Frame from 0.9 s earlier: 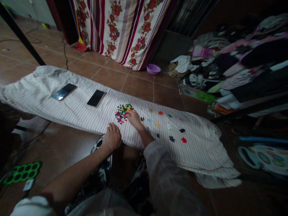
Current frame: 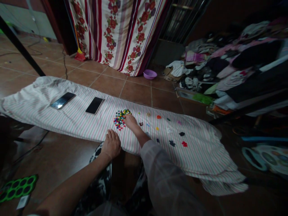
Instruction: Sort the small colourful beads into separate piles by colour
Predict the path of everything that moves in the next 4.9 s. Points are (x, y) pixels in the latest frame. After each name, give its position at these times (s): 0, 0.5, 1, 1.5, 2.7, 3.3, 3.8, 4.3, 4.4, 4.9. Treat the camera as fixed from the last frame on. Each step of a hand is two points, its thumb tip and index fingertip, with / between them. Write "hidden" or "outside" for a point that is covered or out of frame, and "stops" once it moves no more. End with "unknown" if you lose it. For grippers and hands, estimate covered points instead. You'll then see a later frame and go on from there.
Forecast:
dark green bead: hidden (124, 118) (123, 123) (127, 128) (128, 128) (158, 118) (171, 121) (170, 120) (170, 120) hidden
left hand: (119, 145)/(116, 133) (119, 144)/(116, 132) (121, 145)/(119, 134) (120, 143)/(118, 142) (111, 126)/(107, 122) stops
right hand: (125, 119)/(124, 118) (125, 118)/(123, 118) (124, 124)/(123, 123) (128, 131)/(125, 129) (129, 131)/(126, 128) (158, 120)/(156, 118) (173, 124)/(170, 122) (172, 123)/(170, 121) (173, 123)/(171, 120) (169, 123)/(167, 120)

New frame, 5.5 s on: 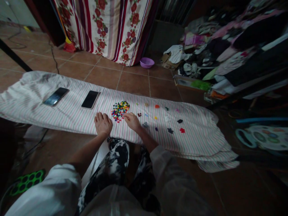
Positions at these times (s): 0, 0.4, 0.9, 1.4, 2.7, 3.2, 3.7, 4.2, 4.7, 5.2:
dark green bead: hidden hidden hidden (120, 113) (170, 108) (169, 108) (167, 108) hidden hidden hidden
right hand: (126, 118)/(122, 116) (121, 115)/(119, 115) (121, 114)/(120, 115) (121, 115)/(119, 114) (172, 109)/(170, 107) unknown

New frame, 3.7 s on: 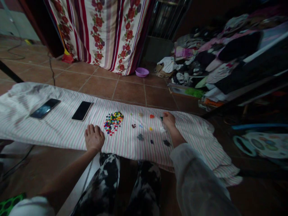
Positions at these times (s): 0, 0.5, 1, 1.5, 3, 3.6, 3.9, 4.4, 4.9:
lime green bead: hidden hidden hidden hidden (110, 133) (132, 114) stops
right hand: (164, 116)/(162, 113) (121, 125)/(118, 124) (110, 128)/(108, 130) (109, 126)/(109, 127) (111, 134)/(110, 134) (133, 115)/(131, 114) (131, 114)/(130, 113) (132, 117)/(129, 115) (132, 117)/(129, 114)

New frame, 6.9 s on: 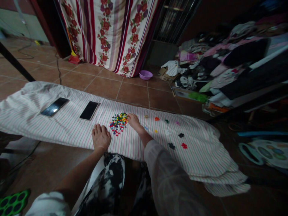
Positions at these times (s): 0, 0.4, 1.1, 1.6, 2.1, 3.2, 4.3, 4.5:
lime green bead: hidden hidden hidden hidden hidden (128, 117) (138, 117) (138, 117)
right hand: (129, 118)/(126, 117) (128, 118)/(126, 117) (128, 119)/(126, 117) (129, 118)/(126, 117) (128, 118)/(127, 117) (130, 118)/(128, 116) (140, 118)/(137, 117) (140, 118)/(137, 117)

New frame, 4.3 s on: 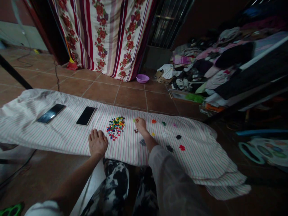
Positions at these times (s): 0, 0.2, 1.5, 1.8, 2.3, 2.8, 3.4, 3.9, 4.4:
dark grey bead: hidden hidden hidden hidden hidden (121, 117) (123, 117) (154, 123) (156, 128)
right hand: (137, 121)/(134, 121) (137, 121)/(134, 120) (125, 121)/(122, 118) (125, 121)/(121, 119) (124, 120)/(122, 119) (123, 120)/(121, 119) (125, 118)/(124, 117) (153, 124)/(153, 123) (156, 127)/(155, 126)

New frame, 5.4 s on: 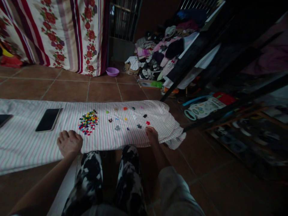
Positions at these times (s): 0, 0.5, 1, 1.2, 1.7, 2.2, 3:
dark grey bead: (136, 121) (141, 125) (140, 125) hidden hidden hidden hidden

